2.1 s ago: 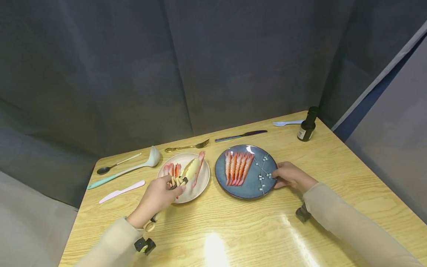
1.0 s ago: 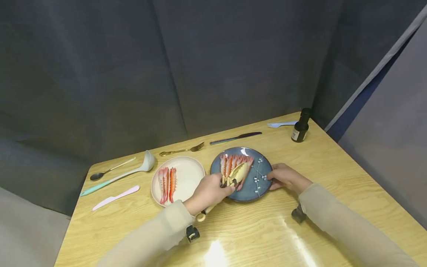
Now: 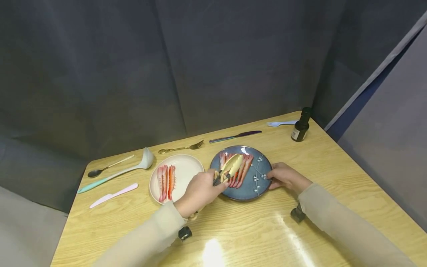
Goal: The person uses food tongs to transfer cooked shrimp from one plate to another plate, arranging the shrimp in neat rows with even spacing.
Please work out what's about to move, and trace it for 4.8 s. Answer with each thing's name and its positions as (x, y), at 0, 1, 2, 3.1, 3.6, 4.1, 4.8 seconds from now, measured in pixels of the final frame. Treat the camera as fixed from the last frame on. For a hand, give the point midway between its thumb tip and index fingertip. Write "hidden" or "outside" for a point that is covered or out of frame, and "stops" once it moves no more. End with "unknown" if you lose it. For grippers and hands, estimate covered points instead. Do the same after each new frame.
cream food tongs: (218, 179) (158, 205) (157, 201) (210, 186) (229, 193) (230, 194) (162, 202)
pale pink cooked shrimp: (160, 182) (160, 182) (175, 178) (235, 163) (251, 170) (252, 168) (250, 171)
left hand: (227, 182) (166, 205) (166, 203) (218, 187) (237, 192) (238, 193) (172, 201)

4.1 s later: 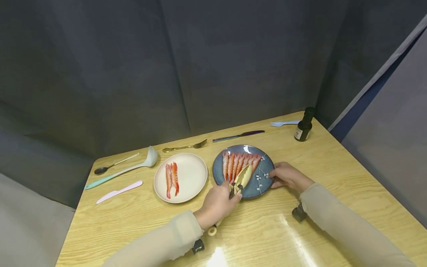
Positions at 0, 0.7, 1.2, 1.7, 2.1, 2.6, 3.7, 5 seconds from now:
cream food tongs: (233, 192) (166, 199) (160, 206) (164, 197) (166, 196) (164, 193) (215, 184) (233, 188)
bright orange cooked shrimp: (175, 178) (175, 178) (175, 178) (175, 178) (176, 174) (181, 173) (243, 165) (259, 170)
left hand: (240, 191) (176, 198) (171, 205) (172, 198) (174, 198) (175, 196) (224, 189) (239, 193)

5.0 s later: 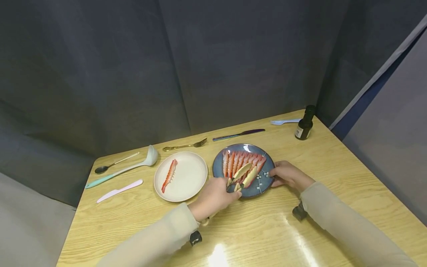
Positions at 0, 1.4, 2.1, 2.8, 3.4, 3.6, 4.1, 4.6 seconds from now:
cream food tongs: (233, 188) (154, 197) (180, 182) (235, 191) (240, 196) (241, 196) (242, 196) (206, 196)
red-pink cooked shrimp: (169, 175) (168, 173) (203, 160) (262, 168) (263, 169) stops
left hand: (238, 192) (164, 199) (192, 186) (243, 195) (248, 199) (249, 199) (249, 198) (214, 196)

